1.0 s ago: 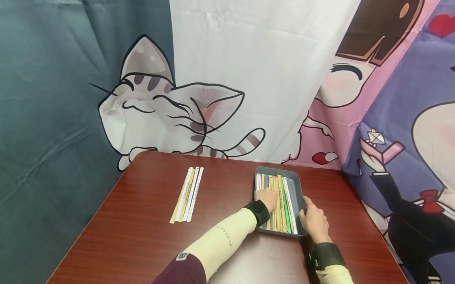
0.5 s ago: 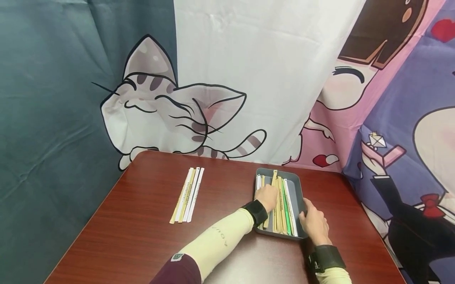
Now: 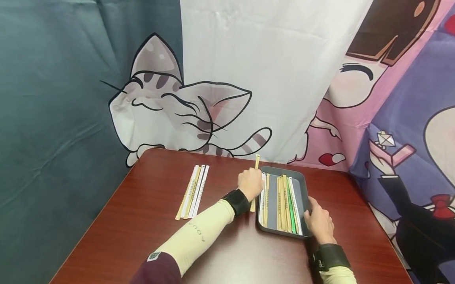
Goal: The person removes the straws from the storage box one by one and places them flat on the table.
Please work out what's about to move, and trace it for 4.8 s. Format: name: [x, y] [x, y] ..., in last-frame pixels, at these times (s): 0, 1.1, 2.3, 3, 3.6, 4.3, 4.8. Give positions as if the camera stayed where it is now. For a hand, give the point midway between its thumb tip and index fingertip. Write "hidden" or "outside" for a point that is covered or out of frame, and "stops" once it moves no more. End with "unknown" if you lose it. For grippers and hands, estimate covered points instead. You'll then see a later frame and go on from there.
tan paper-wrapped straw: [255, 183] [207, 194] [204, 195] stops
left hand: [253, 179] [205, 188] [202, 189] [212, 177] [247, 176] [272, 184] [279, 193]

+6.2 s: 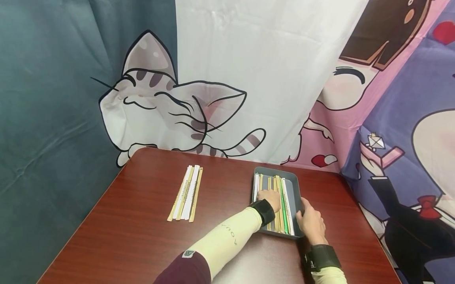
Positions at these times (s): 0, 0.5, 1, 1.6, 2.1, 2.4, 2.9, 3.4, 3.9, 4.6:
tan paper-wrapped straw: [269, 204] [269, 203] [265, 186] [241, 175] [222, 175] [214, 179] [205, 190] [202, 194] stops
left hand: [271, 200] [271, 201] [264, 183] [240, 172] [221, 171] [213, 174] [205, 184] [202, 188] [201, 189] [204, 186]

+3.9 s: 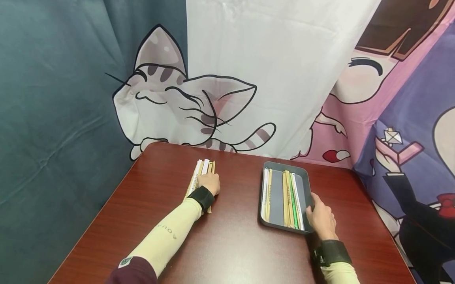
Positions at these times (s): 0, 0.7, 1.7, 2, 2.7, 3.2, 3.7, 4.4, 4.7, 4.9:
thin white wrapped straw: [264, 193] [264, 193] [264, 193] [264, 193] [264, 193] [264, 193] [264, 194] [266, 186] [255, 179] [247, 178]
wide white wrapped straw: [267, 194] [267, 194] hidden hidden hidden hidden [275, 198] stops
left hand: [210, 184] [213, 180] [261, 178] [267, 185] [267, 192] [267, 194] [268, 192] [262, 186] [251, 176] [243, 174]

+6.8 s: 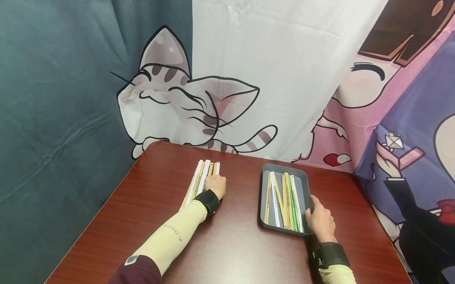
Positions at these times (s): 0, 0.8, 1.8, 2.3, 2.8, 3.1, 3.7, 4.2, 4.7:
thin tan wrapped straw: [268, 199] [268, 199] [268, 199] [270, 198] [268, 196] [268, 196] [270, 191] [265, 189] [258, 184]
wide white wrapped straw: [275, 199] [275, 199] [275, 199] [275, 199] [275, 199] [275, 199] [275, 196] [273, 189] [273, 190]
left hand: [216, 186] [244, 177] [272, 189] [273, 192] [271, 193] [271, 193] [269, 185] [263, 182] [256, 180]

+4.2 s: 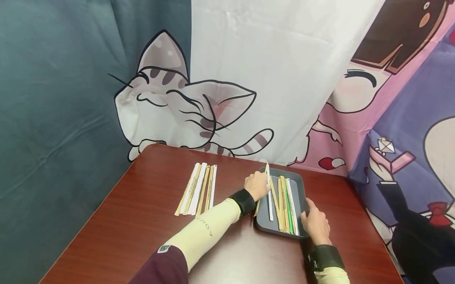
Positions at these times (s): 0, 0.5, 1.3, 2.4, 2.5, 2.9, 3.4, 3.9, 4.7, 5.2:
thin tan wrapped straw: [261, 191] [254, 187] [220, 187] [216, 191] stops
left hand: [260, 185] [252, 182] [219, 181] [215, 184] [216, 183] [224, 178] [252, 175] [264, 184] [267, 193] [267, 192]

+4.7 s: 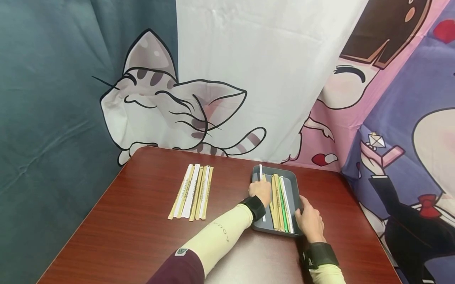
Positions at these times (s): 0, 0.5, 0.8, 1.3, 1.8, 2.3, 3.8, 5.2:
wide white wrapped straw: [262, 192] [262, 193] [259, 185] [234, 176] [216, 181] [211, 192] stops
left hand: [261, 192] [261, 191] [257, 183] [232, 174] [213, 179] [209, 188] [231, 175] [266, 190]

